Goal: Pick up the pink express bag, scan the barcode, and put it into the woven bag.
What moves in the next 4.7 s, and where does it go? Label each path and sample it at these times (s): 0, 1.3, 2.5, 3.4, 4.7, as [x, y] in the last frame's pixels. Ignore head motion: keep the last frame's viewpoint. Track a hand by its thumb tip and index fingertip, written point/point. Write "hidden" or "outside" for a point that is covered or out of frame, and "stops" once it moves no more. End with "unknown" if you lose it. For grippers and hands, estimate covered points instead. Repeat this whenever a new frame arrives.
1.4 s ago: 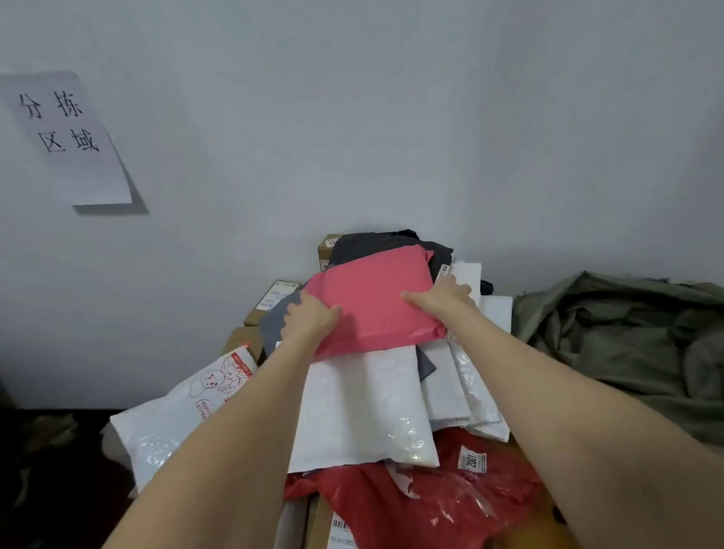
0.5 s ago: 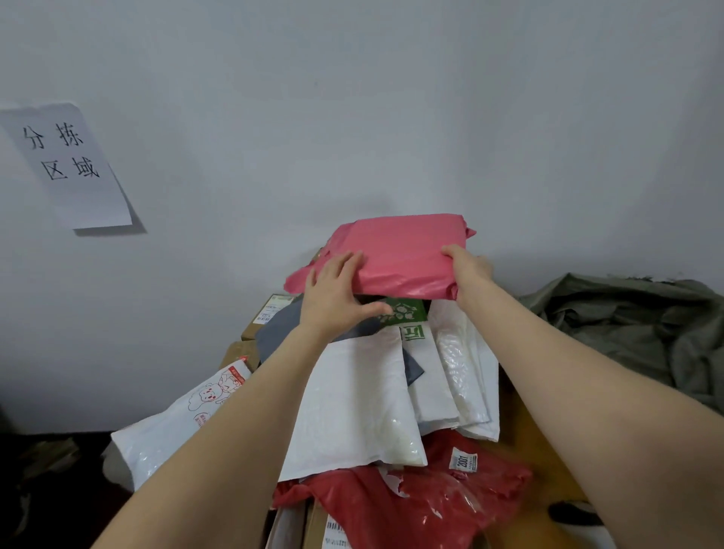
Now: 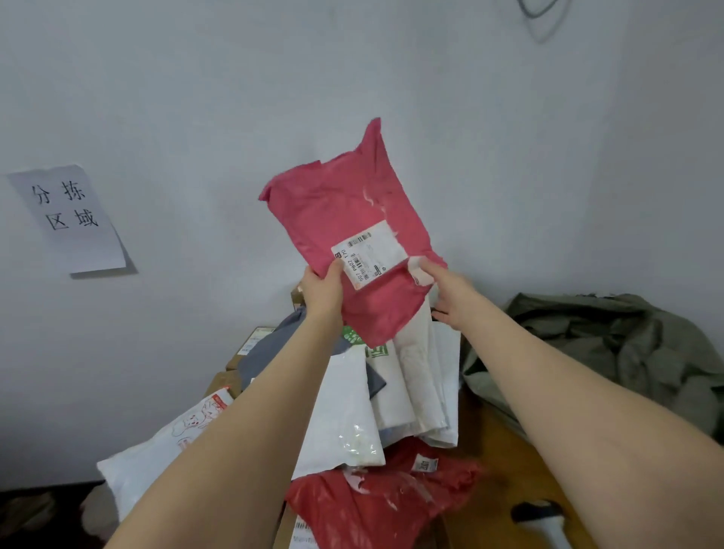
pink express bag: [353, 235] [438, 350] [476, 356] [469, 350] [449, 375]
corded barcode scanner: [543, 523] [543, 523] outside [558, 460] [490, 350]
left hand: [340, 263]/[334, 261] [388, 358]/[388, 348] [445, 384]/[442, 372] [444, 377]/[433, 360] [438, 397]/[421, 379]
right hand: [416, 259]/[433, 275] [470, 322]/[485, 340] [532, 517]/[550, 510] [553, 470]/[542, 472] [487, 357]/[491, 363]

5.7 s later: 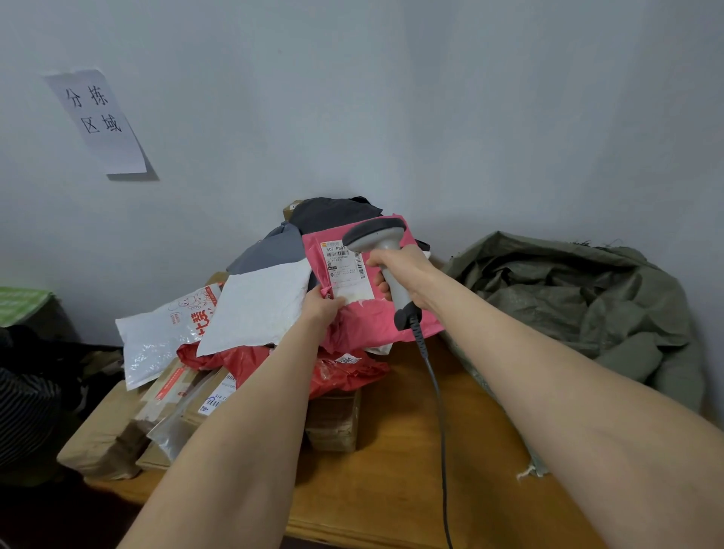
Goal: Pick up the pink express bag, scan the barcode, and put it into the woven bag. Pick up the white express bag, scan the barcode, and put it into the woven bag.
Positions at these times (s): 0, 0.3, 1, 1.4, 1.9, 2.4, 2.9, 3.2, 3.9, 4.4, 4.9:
pink express bag: [362, 289] [359, 288] [353, 286] [390, 260] [512, 280] [556, 303] [553, 327] [546, 322] stops
corded barcode scanner: [388, 264] [383, 262] [375, 258] [432, 250] [538, 251] [591, 270] [570, 313] [568, 305] [487, 274] [353, 277] [332, 278]
left hand: [343, 305]/[339, 289] [340, 305]/[336, 287] [334, 299]/[331, 285] [371, 271]/[366, 260] [495, 271]/[482, 268] [538, 296]/[519, 292] [528, 340]/[491, 305] [495, 306]/[484, 300] [415, 305]/[401, 300] [310, 307]/[263, 289] [280, 303]/[278, 300]
right hand: [369, 266]/[371, 271] [366, 265]/[366, 271] [358, 262]/[358, 266] [414, 249]/[415, 253] [523, 252]/[523, 256] [578, 267]/[578, 274] [561, 308]/[563, 315] [556, 299]/[564, 308] [480, 270]/[474, 279] [343, 276]/[343, 282] [321, 276]/[323, 281]

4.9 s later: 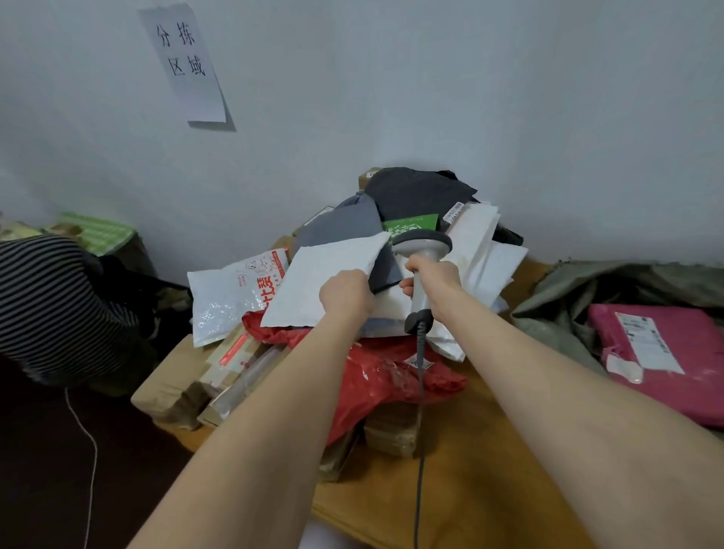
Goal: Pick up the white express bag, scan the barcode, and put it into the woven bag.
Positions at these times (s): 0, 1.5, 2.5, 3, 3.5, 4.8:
white padded express bag: [320, 277] [376, 238] [323, 200] [317, 209] stops
corded barcode scanner: [421, 272] [425, 228] [374, 249] [367, 250] [361, 247] [378, 242]
left hand: [355, 290]/[353, 286] [334, 176]/[306, 189] [302, 231]/[298, 221] [296, 234]/[284, 228] [293, 233]/[283, 228] [281, 231]/[281, 221]
right hand: [408, 268]/[409, 274] [414, 219]/[418, 226] [358, 245]/[359, 251] [349, 246]/[350, 254] [347, 244]/[348, 252] [360, 235]/[363, 238]

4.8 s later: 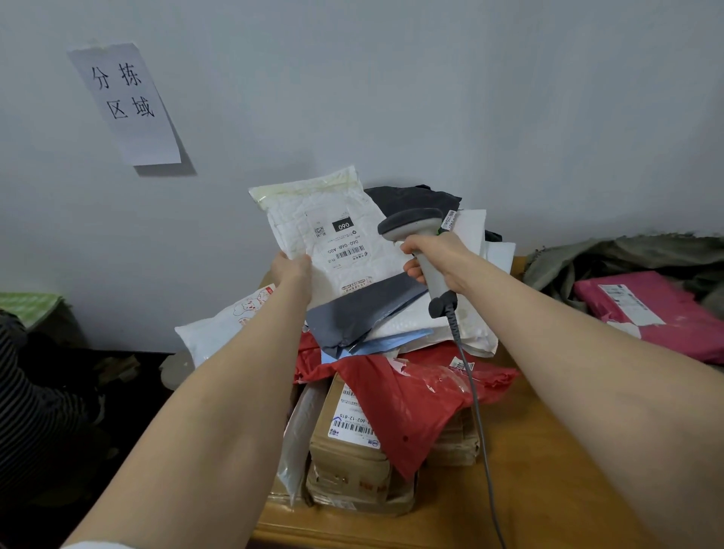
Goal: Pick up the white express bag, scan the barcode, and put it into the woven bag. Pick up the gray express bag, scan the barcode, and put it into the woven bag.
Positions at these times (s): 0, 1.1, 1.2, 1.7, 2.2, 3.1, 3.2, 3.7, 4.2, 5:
white padded express bag: [328, 234] [478, 274] [493, 280] [569, 283] [639, 305] stops
gray express bag: [356, 312] [356, 312] [356, 312] [356, 312] [356, 312] [356, 312] [356, 312] [356, 312] [356, 312] [347, 275]
corded barcode scanner: [423, 254] [569, 264] [586, 271] [686, 269] outside [696, 278] [688, 277] [610, 326] [503, 359] [423, 271]
green woven bag: [633, 289] [633, 289] [633, 289] [633, 289] [633, 289] outside outside [603, 292] stops
left hand: [303, 261]/[297, 251] [457, 279]/[464, 286] [475, 286]/[483, 294] [572, 290]/[577, 295] [626, 302]/[576, 293] [609, 301]/[586, 311] [604, 305]/[589, 315] [532, 356]/[539, 362] [416, 392]/[423, 399] [348, 293]/[344, 302]
right hand: [404, 250]/[407, 252] [550, 259]/[554, 264] [570, 264]/[570, 271] [675, 257]/[663, 264] outside/[704, 284] [682, 268]/[685, 279] [677, 266]/[673, 277] [599, 326]/[590, 330] [486, 360]/[491, 365] [404, 263]/[411, 269]

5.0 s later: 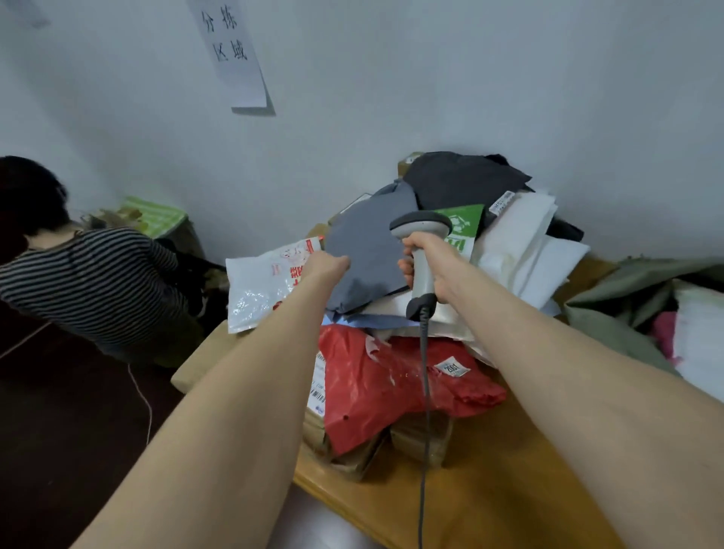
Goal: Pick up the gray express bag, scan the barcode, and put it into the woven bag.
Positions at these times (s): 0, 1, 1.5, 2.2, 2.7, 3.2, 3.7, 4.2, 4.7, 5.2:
gray express bag: [368, 243] [380, 243] [433, 221] [383, 229] [388, 263] [386, 258] [424, 198] [433, 197] [436, 226] [438, 224]
corded barcode scanner: [422, 257] [437, 244] [480, 237] [434, 226] [415, 252] [405, 251] [429, 184] [478, 206] [469, 220] [487, 222]
left hand: [345, 263]/[341, 271] [335, 198]/[337, 190] [414, 199]/[428, 206] [345, 204]/[342, 198] [368, 259]/[372, 239] [373, 261]/[385, 238] [402, 202]/[408, 190] [370, 197]/[378, 186] [366, 220]/[374, 212] [363, 177]/[382, 173]
right hand: [403, 244]/[407, 252] [413, 226]/[431, 232] [453, 188]/[470, 223] [410, 208]/[421, 217] [404, 238]/[402, 241] [391, 240]/[391, 243] [424, 169]/[409, 166] [458, 190]/[457, 195] [443, 211]/[453, 210] [473, 201]/[491, 212]

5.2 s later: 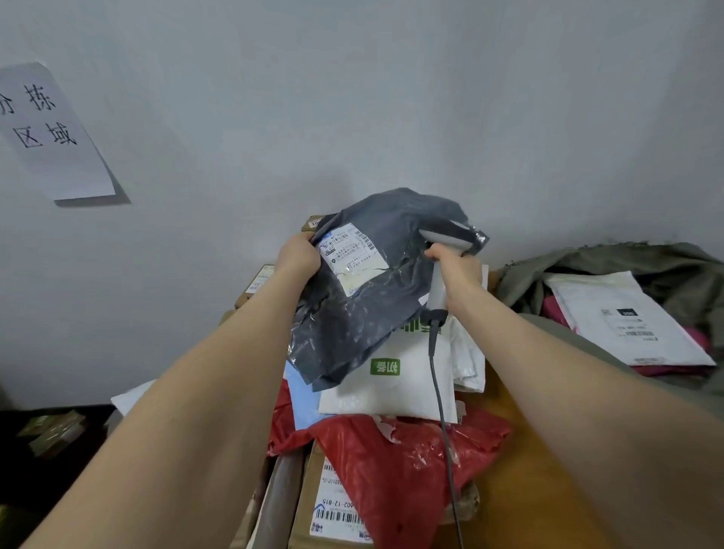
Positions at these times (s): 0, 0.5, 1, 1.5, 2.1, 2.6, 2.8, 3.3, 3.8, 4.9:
gray express bag: [373, 277] [366, 297] [367, 318] [365, 318] [369, 326] [359, 316] [358, 317] [352, 319] [335, 315] [374, 340]
corded barcode scanner: [443, 266] [446, 243] [390, 298] [390, 294] [382, 304] [389, 292] [387, 293] [384, 291] [380, 291] [466, 306]
left hand: [307, 250]/[322, 242] [306, 270]/[312, 268] [298, 307]/[267, 316] [310, 324]/[296, 332] [315, 324]/[309, 337] [305, 323]/[288, 325] [303, 322]/[284, 326] [298, 323]/[278, 330] [280, 318]/[272, 315] [345, 343]/[332, 347]
right hand: [429, 250]/[441, 257] [427, 242]/[432, 252] [370, 286]/[385, 292] [365, 280]/[382, 288] [356, 292]/[370, 299] [369, 288]/[372, 292] [367, 289]/[369, 292] [364, 291]/[365, 290] [358, 286]/[361, 290] [444, 302]/[444, 309]

